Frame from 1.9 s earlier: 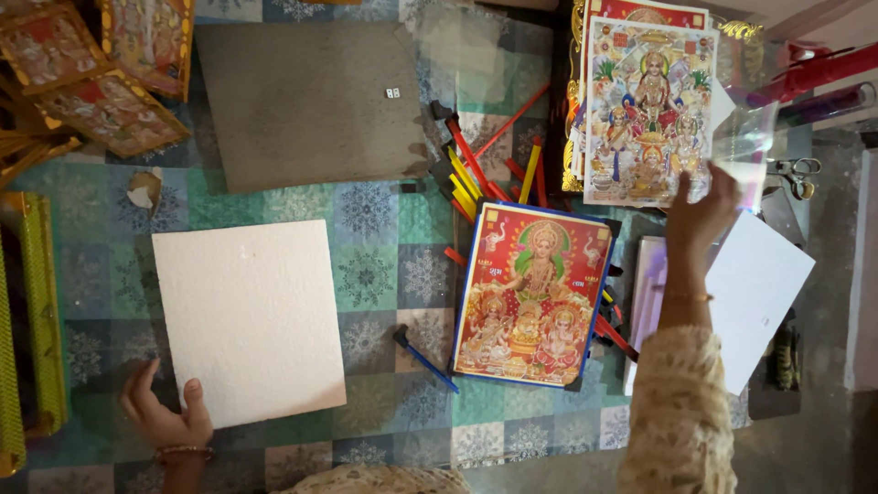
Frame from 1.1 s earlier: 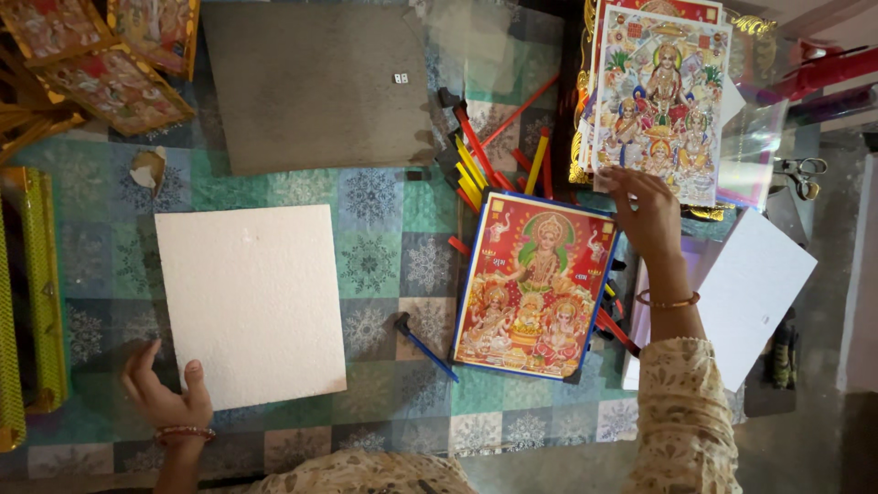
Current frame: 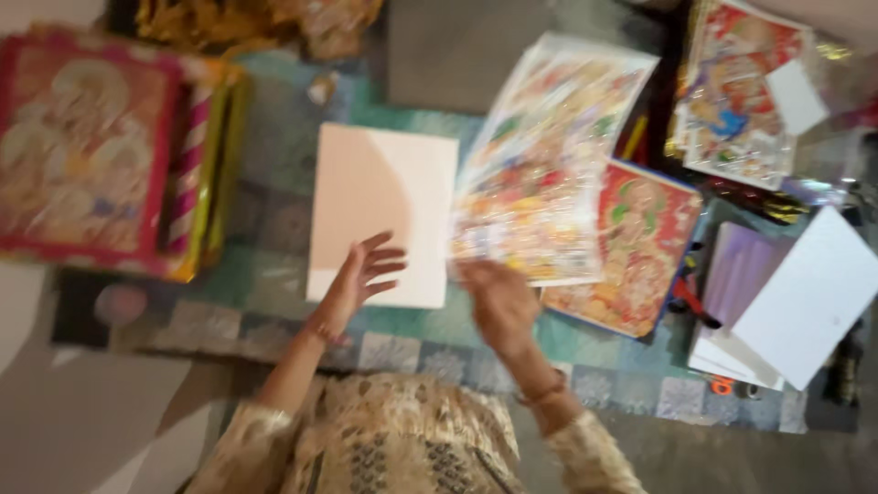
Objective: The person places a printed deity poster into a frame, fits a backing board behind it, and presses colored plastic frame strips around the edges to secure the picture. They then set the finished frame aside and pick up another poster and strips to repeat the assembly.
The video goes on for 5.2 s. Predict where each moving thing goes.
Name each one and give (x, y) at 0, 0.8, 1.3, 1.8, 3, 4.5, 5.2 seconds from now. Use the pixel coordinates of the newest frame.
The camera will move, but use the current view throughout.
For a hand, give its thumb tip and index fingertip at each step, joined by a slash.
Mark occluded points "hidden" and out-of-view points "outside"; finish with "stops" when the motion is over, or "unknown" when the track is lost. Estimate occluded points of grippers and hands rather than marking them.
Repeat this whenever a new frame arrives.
white-bordered deity poster: (549, 167) (387, 227) (389, 213) (393, 207) (384, 215) (382, 215) (371, 214)
left hand: (356, 251)/(386, 239) (330, 257)/(321, 221) (324, 232)/(318, 203) (323, 225)/(321, 210) (319, 230)/(314, 213) (315, 232)/(315, 214) (272, 242)/(267, 224)
right hand: (473, 276)/(469, 272) (441, 303)/(451, 295) (445, 285)/(454, 278) (449, 285)/(450, 282) (440, 287)/(447, 282) (441, 286)/(445, 273) (619, 304)/(630, 299)

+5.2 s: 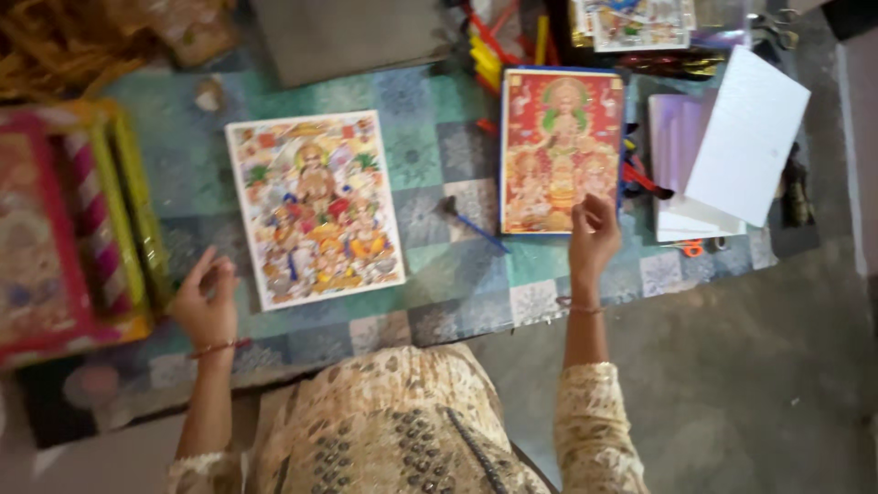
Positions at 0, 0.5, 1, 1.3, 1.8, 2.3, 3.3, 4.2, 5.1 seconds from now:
white-bordered deity poster: (316, 210) (316, 210) (316, 210) (316, 210) (316, 210) (316, 210) (316, 210) (328, 197) (332, 195)
clear plastic sheet: hidden outside (714, 1) (718, 2) (785, 0) (637, 65) (333, 197) (339, 195) (343, 194)
left hand: (228, 264)/(216, 249) (396, 199)/(387, 176) (545, 94)/(535, 63) (578, 77)/(595, 16) (577, 80)/(592, 35) (571, 82)/(559, 33) (275, 228)/(255, 197) (289, 228)/(259, 200) (290, 224)/(259, 196)
right hand: (580, 205)/(589, 196) (732, 43)/(739, 37) (719, 5)/(730, 17) (723, 8)/(728, 20) outside unknown

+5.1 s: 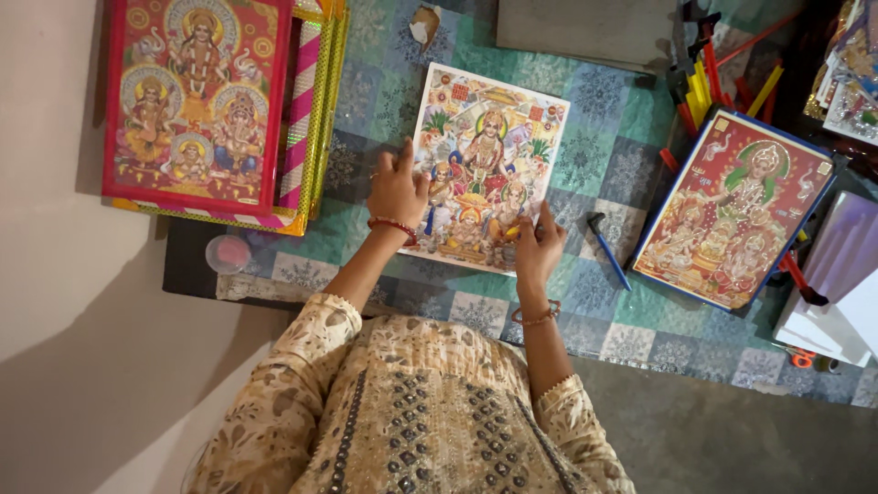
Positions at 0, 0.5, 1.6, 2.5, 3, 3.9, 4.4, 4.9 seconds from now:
left hand: (425, 177)/(409, 140) (430, 175)/(409, 138) (409, 253)/(390, 206) (412, 236)/(398, 203) (412, 216)/(396, 187) (415, 208)/(404, 178) (410, 194)/(391, 167) (371, 212)/(346, 187)
right hand: (527, 220)/(546, 204) (530, 221)/(547, 197) (513, 278)/(534, 247) (528, 267)/(533, 243) (537, 254)/(548, 224) (532, 243)/(543, 209) (545, 232)/(562, 202) (750, 262)/(741, 278)

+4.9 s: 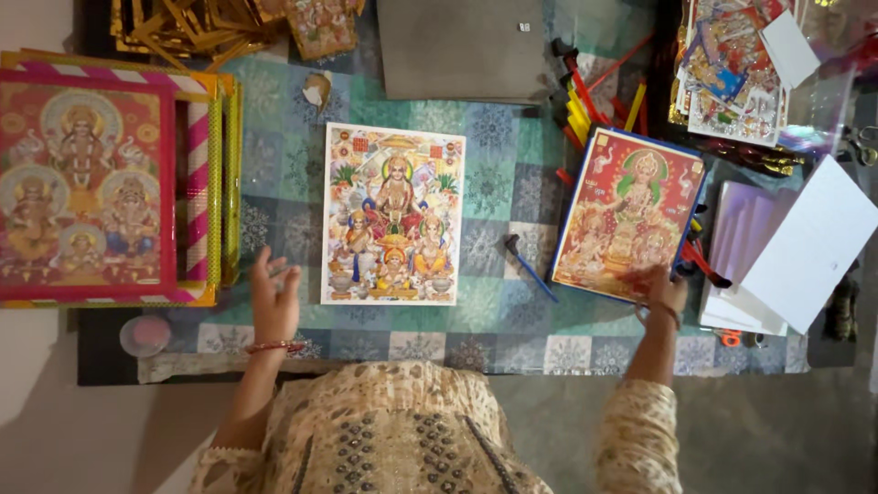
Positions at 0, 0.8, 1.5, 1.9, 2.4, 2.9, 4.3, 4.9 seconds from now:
blue-framed red deity picture: (628, 215) (780, 81) (766, 69) stops
yellow frame strip: hidden (597, 159) (597, 159) (613, 155) (568, 194) (463, 253) (463, 221) (462, 225)
left hand: (298, 267)/(270, 246) (347, 248)/(326, 219) (347, 252)/(324, 225) (353, 257)/(333, 226) (399, 276)/(405, 250) (426, 326)/(430, 299) (343, 250)/(326, 214) (343, 246)/(327, 213)
right hand: (664, 255)/(662, 271) (764, 150)/(754, 153) (634, 156)/(637, 157) (621, 176)/(625, 170) (570, 201)/(566, 188) (455, 267)/(459, 250) (462, 218)/(467, 204) (464, 221)/(469, 204)

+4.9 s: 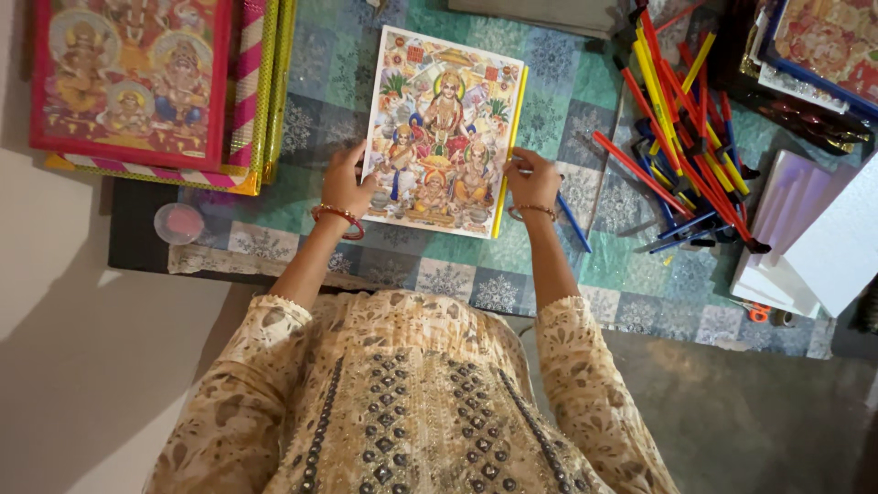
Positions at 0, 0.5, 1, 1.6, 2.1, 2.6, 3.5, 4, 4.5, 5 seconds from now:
white-bordered deity poster: (443, 132) (440, 135) (436, 143) (434, 153) (437, 150) (468, 164) (455, 166) (446, 161) stops
yellow frame strip: (510, 152) (507, 153) (541, 167) (562, 167) stops
red L-shaped frame strip with black corner: (652, 41) (652, 41) (652, 41) (646, 49) outside outside (414, 41) (371, 89) (463, 79) (330, 82)
left hand: (379, 170)/(368, 132) (388, 142)/(371, 145) (385, 146)/(383, 152) (379, 165)/(374, 170) (380, 164)/(382, 168) (391, 187)/(388, 183) (397, 167)/(386, 153) (348, 156)/(314, 111) (401, 177)/(413, 154) (344, 139)/(339, 123)
right hand: (506, 158)/(513, 143) (502, 158)/(508, 147) (542, 171)/(544, 162) (643, 96)/(648, 90) outside (633, 44)/(613, 38) (463, 31)/(459, 29) (442, 52)/(437, 46) (535, 93)/(539, 71) (509, 171)/(537, 152)

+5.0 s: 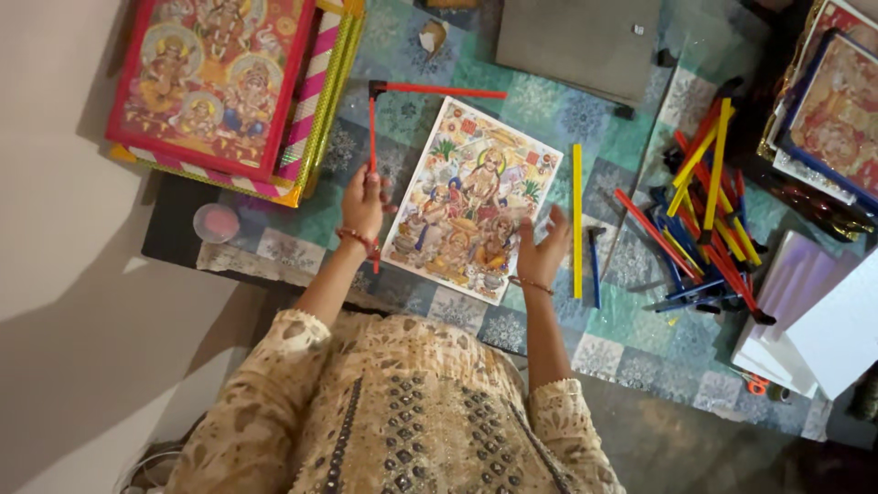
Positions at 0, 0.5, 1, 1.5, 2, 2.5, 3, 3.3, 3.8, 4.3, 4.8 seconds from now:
red L-shaped frame strip with black corner: (373, 113) (376, 103) (376, 103) (376, 103) (376, 103) (376, 103) (376, 103) (376, 103) (376, 103) (405, 112) (411, 118)
left hand: (377, 165)/(374, 150) (445, 146)/(427, 118) (445, 149)/(427, 124) (433, 215)/(410, 183) (425, 211)/(408, 183) (431, 193)/(409, 190) (427, 199)/(414, 193) (428, 201)/(413, 197) (397, 200)/(382, 181) (383, 213)/(385, 181) (396, 222)/(393, 180)
right hand: (527, 216)/(556, 202) (533, 188)/(561, 170) (528, 185)/(556, 166) (515, 245)/(532, 215) (507, 257)/(519, 238) (510, 242)/(529, 232) (514, 235)/(509, 236) (517, 231)/(513, 235) (517, 233)/(518, 225) (514, 220)/(515, 210) (517, 220)/(518, 209)

